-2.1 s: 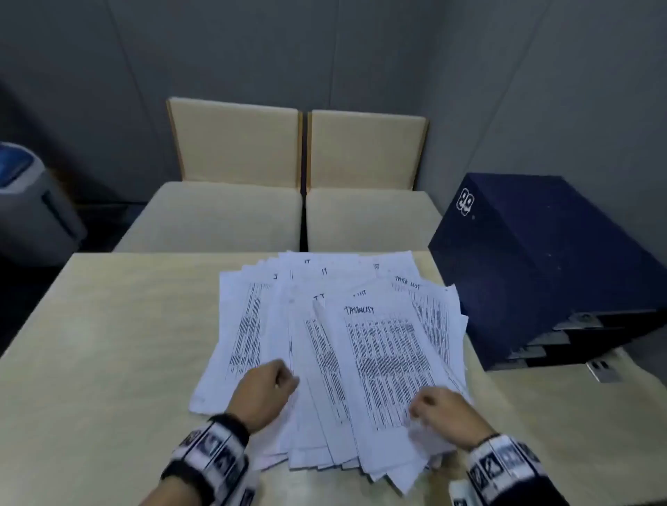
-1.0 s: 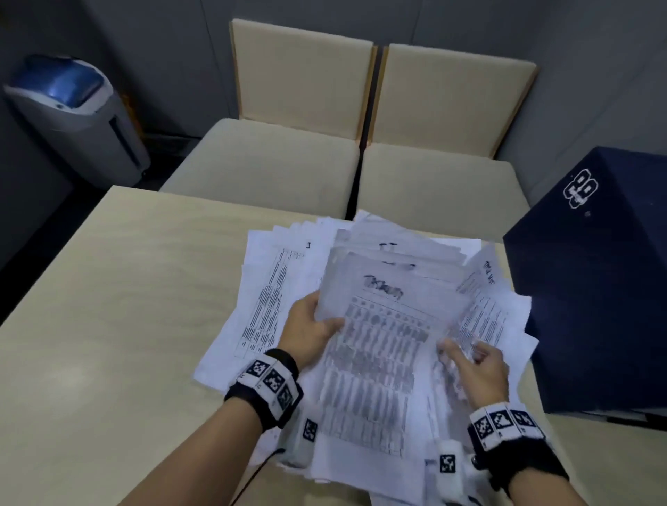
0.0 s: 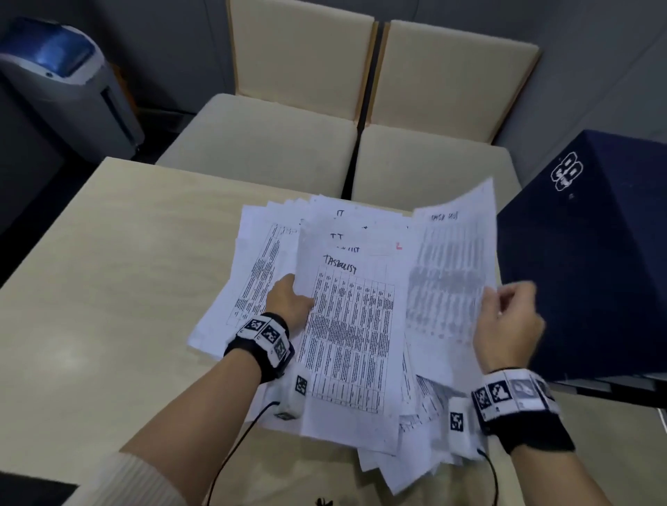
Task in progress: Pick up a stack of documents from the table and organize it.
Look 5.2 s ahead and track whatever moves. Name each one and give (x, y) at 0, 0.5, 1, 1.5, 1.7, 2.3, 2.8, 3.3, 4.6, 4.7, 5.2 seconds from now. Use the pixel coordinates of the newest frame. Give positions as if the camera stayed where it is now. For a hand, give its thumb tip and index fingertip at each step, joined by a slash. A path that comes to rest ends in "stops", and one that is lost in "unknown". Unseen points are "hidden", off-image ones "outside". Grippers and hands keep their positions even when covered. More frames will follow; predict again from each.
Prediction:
stack of printed white documents: (352, 339) (375, 313) (373, 313) (445, 320) (407, 353) (434, 307) (377, 311) (403, 247) (401, 227) (402, 223) (390, 229)
left hand: (311, 300)/(308, 288) (309, 256)/(305, 275) (339, 292)/(338, 268) (317, 304)/(308, 299) (315, 302)/(315, 295) (319, 293)/(295, 295) (325, 281)/(309, 279) (327, 234)/(290, 230) (353, 176)/(340, 163) (351, 148)/(316, 143) (353, 115)/(300, 122)
right hand: (493, 288)/(497, 294) (438, 312)/(438, 323) (400, 313)/(404, 304) (478, 327)/(472, 321) (441, 337)/(440, 331) (471, 314)/(481, 302) (399, 317)/(405, 307) (435, 278)/(436, 257) (429, 261)/(438, 248) (429, 257)/(440, 248) (412, 274)/(423, 250)

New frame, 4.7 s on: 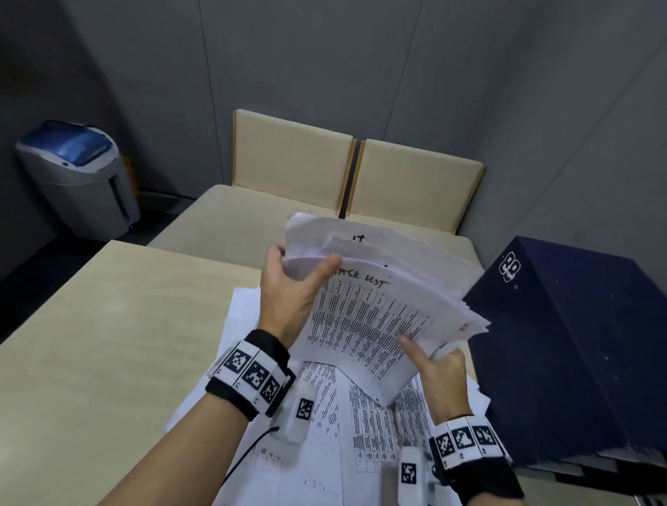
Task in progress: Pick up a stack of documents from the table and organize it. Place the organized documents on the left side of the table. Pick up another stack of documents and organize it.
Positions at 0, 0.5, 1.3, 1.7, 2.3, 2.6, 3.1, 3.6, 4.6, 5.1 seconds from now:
stack of printed white documents: (377, 311) (368, 316) (378, 309) (366, 251) (354, 334) (349, 318) (256, 287) (102, 302) (100, 309) (100, 309)
stack of printed white documents: hidden hidden hidden hidden hidden hidden hidden (328, 354) (366, 398) (365, 398)
left hand: (337, 258)/(309, 247) (338, 230)/(296, 230) (348, 285)/(345, 270) (284, 249)/(299, 245) (296, 327)/(287, 310) (295, 292)/(293, 294) (179, 306)/(198, 335) (54, 324)/(59, 307) (261, 356)/(230, 352) (284, 373)/(266, 366)
right hand: (402, 340)/(411, 332) (388, 355)/(396, 333) (385, 327)/(404, 307) (421, 330)/(431, 313) (400, 360)/(414, 344) (419, 318)/(427, 297) (319, 320)/(315, 311) (244, 338)/(246, 348) (430, 408)/(466, 412) (416, 405)/(430, 399)

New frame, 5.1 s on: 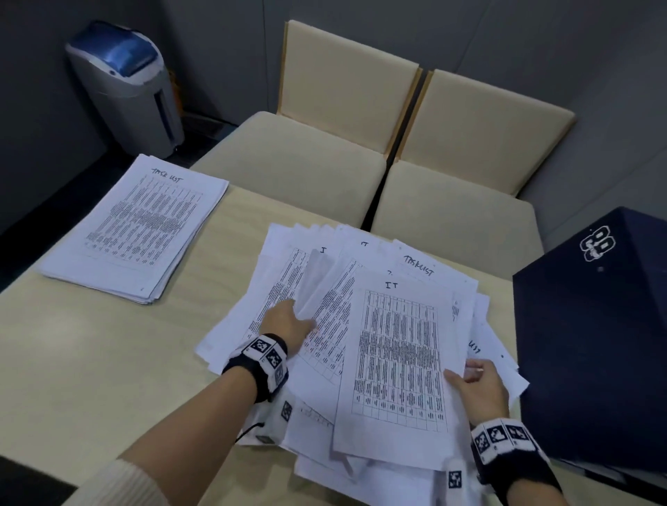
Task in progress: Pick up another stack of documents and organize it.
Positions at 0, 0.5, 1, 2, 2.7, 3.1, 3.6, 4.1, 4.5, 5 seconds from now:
stack of printed white documents: (396, 360) (422, 370) (426, 359) (437, 379) (418, 361) (413, 371) (453, 400) (415, 349) (466, 226) (480, 281)
left hand: (312, 318)/(295, 308) (324, 342)/(309, 341) (347, 374)/(355, 360) (355, 344)/(350, 347) (366, 363)/(368, 348) (338, 335)/(330, 351) (362, 345)/(361, 344) (376, 341)/(377, 310) (401, 256)/(376, 224) (338, 289)/(313, 300)
right hand: (446, 374)/(463, 370) (465, 391)/(475, 381) (437, 377)/(443, 371) (470, 399)/(464, 391) (448, 363)/(445, 367) (460, 374)/(459, 357) (512, 408)/(508, 406) (443, 346)/(442, 340) (479, 274)/(502, 253) (524, 295)/(524, 287)

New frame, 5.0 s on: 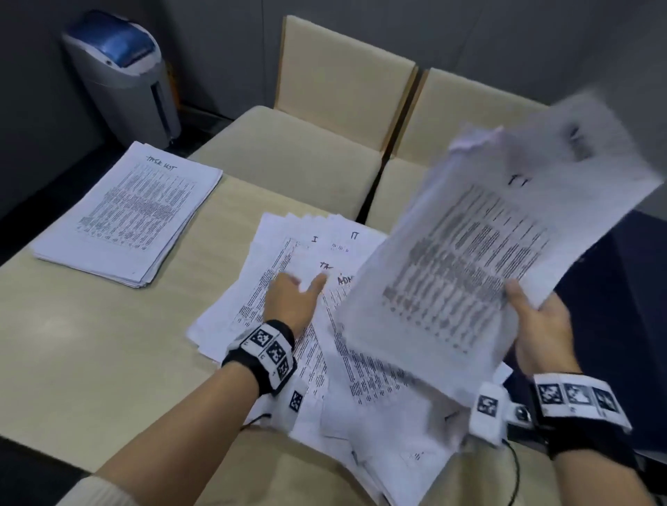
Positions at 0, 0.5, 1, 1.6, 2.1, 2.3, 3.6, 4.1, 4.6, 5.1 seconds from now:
stack of printed white documents: (464, 266) (389, 389) (380, 382) (341, 331) (305, 298) (280, 322) (294, 335) (318, 290) (287, 317) (294, 305)
left hand: (327, 274)/(303, 286) (375, 329)/(344, 305) (297, 293)/(273, 293) (311, 316)/(308, 293) (269, 283)/(267, 268) (246, 296)/(242, 282) (255, 308)/(241, 298) (238, 288)/(236, 307) (229, 272)/(216, 290) (193, 163)/(179, 189)
right hand: (506, 280)/(507, 274) (424, 376)/(435, 366) (430, 359)/(430, 348) (367, 333)/(373, 328) (343, 304)/(344, 302) (375, 328)/(384, 333) unknown

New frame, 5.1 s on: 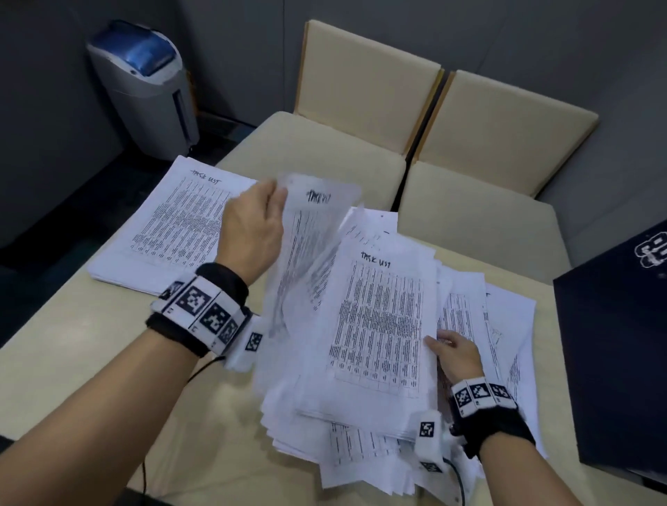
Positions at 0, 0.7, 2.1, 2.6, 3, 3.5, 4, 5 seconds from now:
stack of printed white documents: (370, 329) (377, 329) (390, 337) (365, 318) (369, 317) (432, 275) (588, 207) (472, 262)
left hand: (281, 188)/(269, 216) (335, 241)/(328, 254) (290, 326)/(277, 330) (307, 315)/(299, 316) (319, 316)/(299, 307) (359, 299)/(333, 291) (468, 234)/(448, 223) (388, 172)/(394, 168)
right hand: (425, 338)/(432, 334) (445, 359)/(440, 354) (478, 328)/(478, 344) (412, 326)/(417, 335) (396, 336)/(407, 338) (458, 342)/(455, 322) (541, 295)/(581, 288) (508, 292)/(501, 291)

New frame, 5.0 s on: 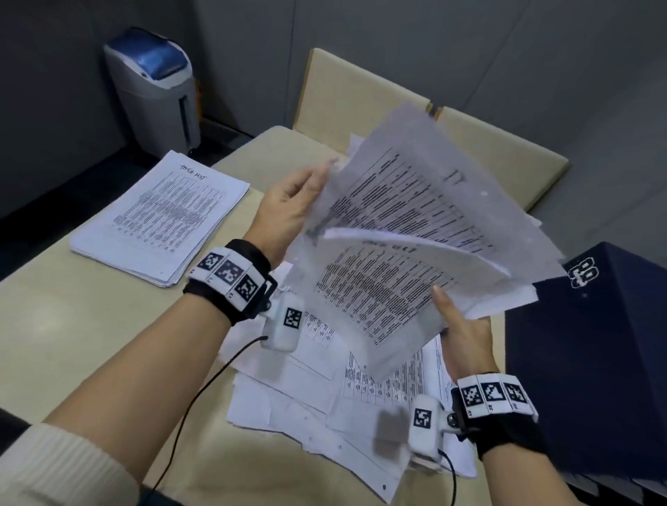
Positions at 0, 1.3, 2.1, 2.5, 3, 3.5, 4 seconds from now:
stack of printed white documents: (401, 256) (386, 263) (381, 220) (364, 238) (375, 254) (351, 272) (344, 242)
left hand: (327, 168)/(339, 168) (345, 235)/(336, 213) (297, 214)/(307, 210) (288, 224)/(283, 204) (312, 234)/(306, 227) (303, 246)/(299, 234) (299, 187)/(294, 184)
right hand: (432, 286)/(434, 290) (408, 292)/(415, 291) (446, 269)/(451, 259) (428, 276)/(435, 254) (425, 282)/(433, 274) (415, 287)/(450, 254) (416, 273)/(431, 283)

